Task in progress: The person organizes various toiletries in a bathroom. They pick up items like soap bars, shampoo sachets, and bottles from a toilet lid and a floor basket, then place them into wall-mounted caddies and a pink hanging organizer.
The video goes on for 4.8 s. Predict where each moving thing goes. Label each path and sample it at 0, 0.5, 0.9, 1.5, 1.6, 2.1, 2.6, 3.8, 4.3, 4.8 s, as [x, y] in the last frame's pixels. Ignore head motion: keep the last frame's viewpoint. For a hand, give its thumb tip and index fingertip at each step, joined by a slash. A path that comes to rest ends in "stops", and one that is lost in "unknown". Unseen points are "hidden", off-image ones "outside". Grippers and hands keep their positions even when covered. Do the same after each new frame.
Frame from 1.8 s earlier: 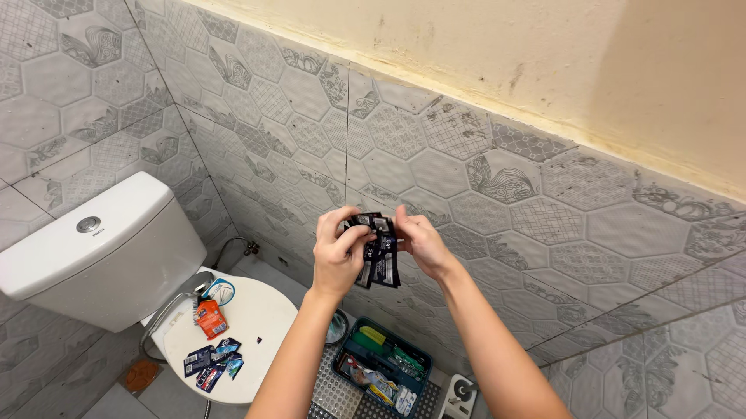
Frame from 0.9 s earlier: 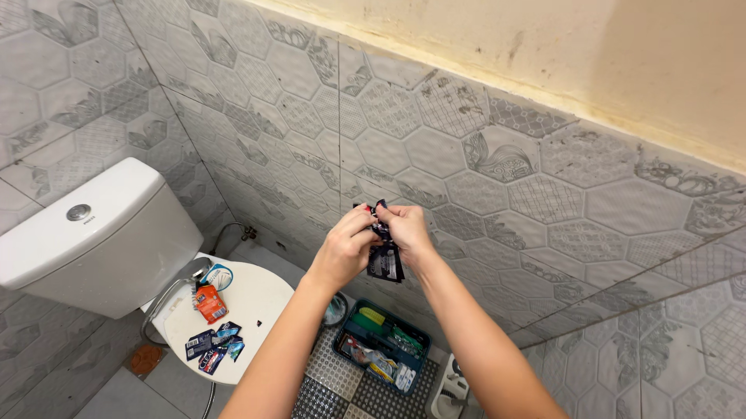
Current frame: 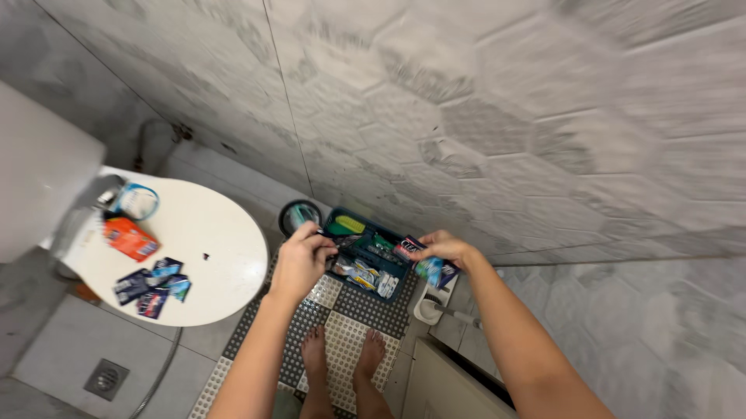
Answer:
bunch of dark shampoo sachets: [331, 249] [370, 266] [380, 258] [385, 239] [383, 238] [384, 227] [285, 202] outside hidden hidden
dark blue Clear shampoo sachet: [427, 261] [428, 240] hidden hidden hidden hidden hidden hidden hidden hidden
left hand: [323, 245]/[329, 246] [367, 254]/[372, 252] [374, 244]/[378, 243] [375, 234]/[376, 231] [374, 233]/[376, 230] [368, 228]/[365, 225] [233, 218]/[226, 209] unknown
right hand: [413, 255]/[414, 254] [434, 248]/[433, 241] [421, 240]/[417, 237] [422, 253]/[415, 243] [426, 259]/[416, 244] [398, 228]/[391, 225] [276, 193]/[256, 185] unknown

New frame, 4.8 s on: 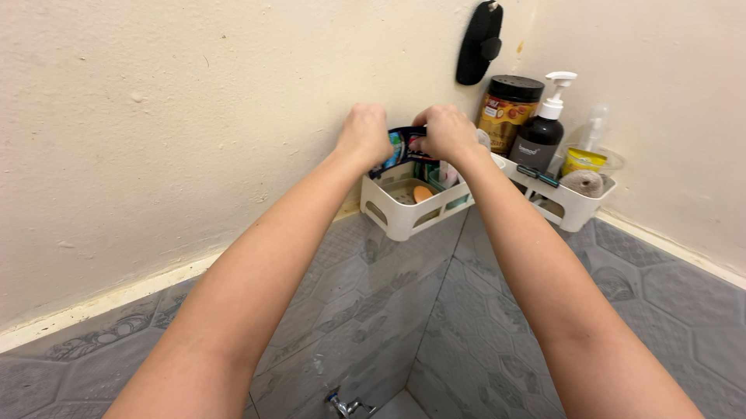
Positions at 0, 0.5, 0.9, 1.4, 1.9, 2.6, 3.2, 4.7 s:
bunch of dark shampoo sachets: [403, 148] [410, 165] [410, 174] [409, 173] [405, 179] [424, 175] [424, 175] hidden
left hand: [387, 146]/[379, 132] [386, 158]/[389, 147] [385, 158]/[389, 153] [379, 165]/[386, 157] [387, 171]/[389, 169] [403, 163]/[404, 154] [487, 384]/[479, 385] outside/[401, 397]
right hand: [414, 149]/[416, 128] [422, 174]/[414, 153] [418, 182]/[418, 162] [413, 170]/[414, 160] [405, 176]/[405, 164] [468, 145]/[468, 152] [527, 377]/[520, 379] outside

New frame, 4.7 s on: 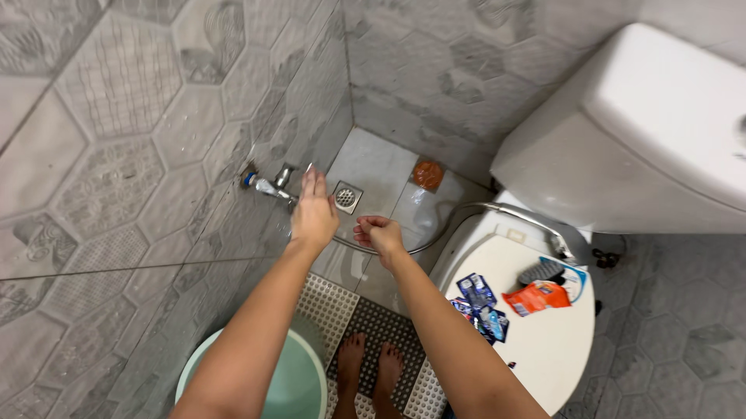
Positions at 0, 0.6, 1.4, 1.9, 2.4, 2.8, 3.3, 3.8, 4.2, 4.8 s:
black scalp brush: [541, 272] [541, 272] [541, 272] [541, 272] [541, 272] [541, 272] [547, 250] [361, 210] [323, 221] [324, 218]
chrome faucet lever: [267, 187] [276, 191] [274, 197] stops
left hand: [331, 198]/[318, 174] [301, 199]/[297, 165] [315, 213]/[312, 208] [303, 223]/[273, 218] [302, 208]/[299, 211] [376, 247]/[374, 245] [382, 254]/[379, 251] [294, 207]/[301, 197] [310, 192]/[307, 188] [298, 213]/[306, 206]
right hand: [363, 221]/[359, 222] [318, 212]/[314, 206] [328, 213]/[321, 208] [317, 216]/[316, 211] [337, 216]/[335, 215] [515, 236]/[534, 244] [526, 247]/[548, 243] [348, 220]/[355, 195] [315, 237]/[319, 210] [322, 231]/[325, 202]

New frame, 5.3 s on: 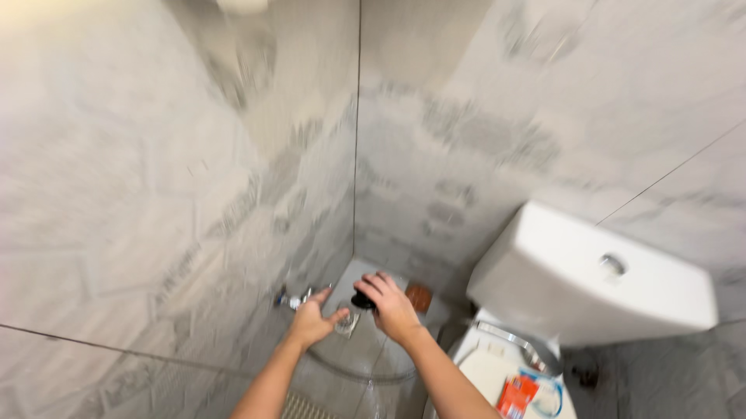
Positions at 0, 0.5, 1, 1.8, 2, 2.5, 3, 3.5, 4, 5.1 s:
black scalp brush: [364, 299] [434, 260] [575, 271] hidden hidden outside hidden hidden hidden hidden
orange packet: [516, 396] [516, 396] [516, 396] [516, 396] [516, 396] [516, 396] [516, 396] [516, 396] [516, 396] [489, 379]
left hand: [345, 314]/[326, 289] [423, 256]/[407, 236] [464, 257]/[449, 170] [432, 22]/outside [427, 176]/[424, 136] [393, 161]/[393, 137] [430, 92]/[435, 64] [495, 190]/[502, 185] [509, 374]/[504, 360] outside
right hand: [379, 306]/[357, 283] [423, 284]/[407, 219] [511, 251]/[493, 167] outside outside outside outside [614, 51]/[602, 37] [544, 364]/[540, 351] [493, 385]/[502, 389]

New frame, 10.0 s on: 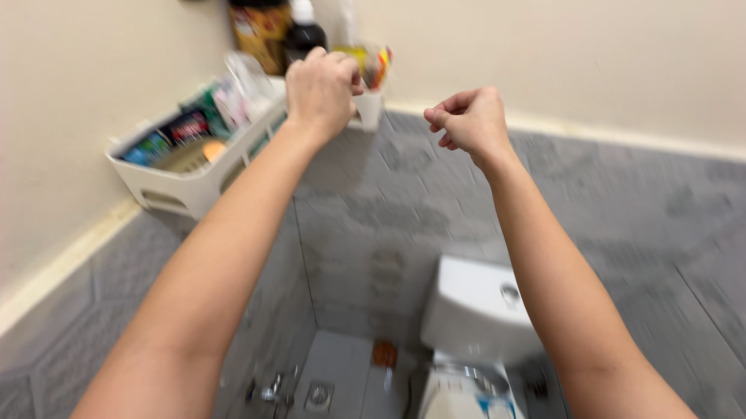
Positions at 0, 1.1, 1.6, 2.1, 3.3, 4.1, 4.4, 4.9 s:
bunch of torn blue sachets: hidden outside outside outside outside outside outside [482, 410]
left hand: [353, 87]/[351, 87] outside outside outside outside outside outside/[431, 418] [456, 408]/[470, 409]
right hand: [430, 111]/[434, 119] outside outside outside outside outside outside [491, 399]/[474, 377]

